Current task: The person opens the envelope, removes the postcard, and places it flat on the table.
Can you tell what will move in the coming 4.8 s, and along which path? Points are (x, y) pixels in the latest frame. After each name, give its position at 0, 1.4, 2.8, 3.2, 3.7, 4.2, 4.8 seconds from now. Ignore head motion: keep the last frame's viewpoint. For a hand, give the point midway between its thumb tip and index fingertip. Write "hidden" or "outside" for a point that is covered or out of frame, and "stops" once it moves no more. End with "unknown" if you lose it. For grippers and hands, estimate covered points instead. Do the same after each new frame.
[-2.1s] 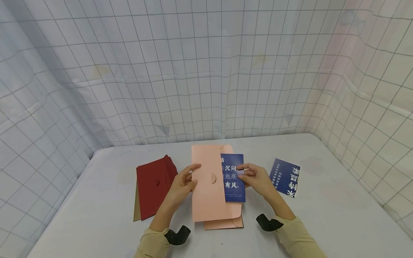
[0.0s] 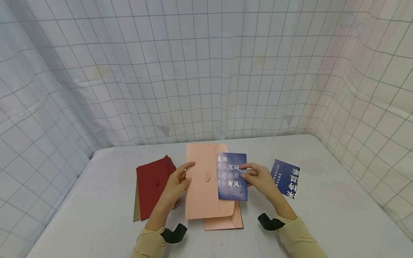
pink envelope: (207, 180) (205, 179) (202, 178) (201, 178) (199, 177) (197, 176) (193, 174)
blue postcard with white text: (232, 176) (233, 175) (235, 174) (236, 173) (238, 172) (239, 171) (242, 169)
left hand: (186, 170) (184, 169) (181, 169) (180, 169) (177, 168) (174, 167) (170, 166)
right hand: (234, 173) (235, 171) (238, 170) (239, 169) (241, 168) (242, 166) (245, 165)

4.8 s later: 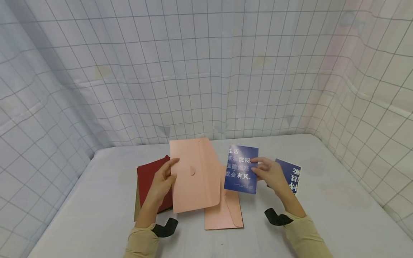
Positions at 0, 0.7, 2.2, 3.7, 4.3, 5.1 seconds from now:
pink envelope: (194, 174) (190, 173) (180, 171) (170, 171) (164, 173) (161, 175)
blue postcard with white text: (242, 169) (247, 167) (258, 163) (269, 161) (275, 161) (279, 163)
left hand: (171, 166) (167, 165) (157, 163) (146, 165) (141, 167) (137, 170)
right hand: (245, 165) (251, 162) (263, 159) (274, 157) (280, 158) (282, 161)

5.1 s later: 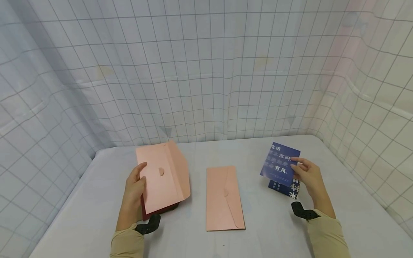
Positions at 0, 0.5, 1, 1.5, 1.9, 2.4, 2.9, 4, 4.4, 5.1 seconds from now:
pink envelope: (163, 176) (160, 177) (157, 180) (156, 181) stops
blue postcard with white text: (281, 164) (281, 167) (282, 170) (283, 171) (283, 172) (285, 175) (285, 177) stops
left hand: (139, 170) (136, 173) (133, 176) (130, 176) (131, 179) (134, 177) (133, 178) (135, 174) (139, 172) (146, 170)
right hand: (283, 162) (285, 163) (286, 166) (286, 168) (287, 169) (289, 172) (289, 173) (294, 176) stops

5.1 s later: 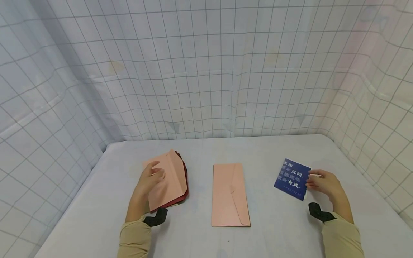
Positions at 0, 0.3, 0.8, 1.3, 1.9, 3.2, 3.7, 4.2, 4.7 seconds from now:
left hand: (155, 166) (159, 166) (167, 166) (175, 167) (182, 169) (194, 174) (198, 177) (201, 179) (203, 180)
right hand: (304, 175) (299, 173) (292, 173) (287, 173) (282, 173) (270, 174) (264, 176) (258, 178) (254, 179)

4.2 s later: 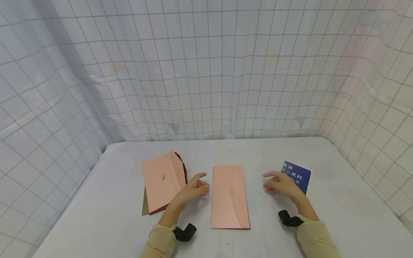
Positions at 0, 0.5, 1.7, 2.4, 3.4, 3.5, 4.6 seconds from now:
left hand: (201, 180) (202, 181) (205, 184) (205, 185) (205, 185) (205, 184) (209, 185)
right hand: (258, 180) (253, 181) (242, 186) (237, 187) (232, 186) stops

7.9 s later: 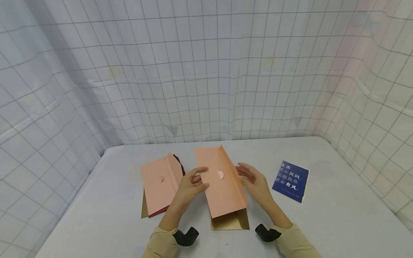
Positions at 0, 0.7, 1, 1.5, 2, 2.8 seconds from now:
right hand: (232, 170) (239, 165) (239, 165) (240, 168) (237, 169) (231, 174)

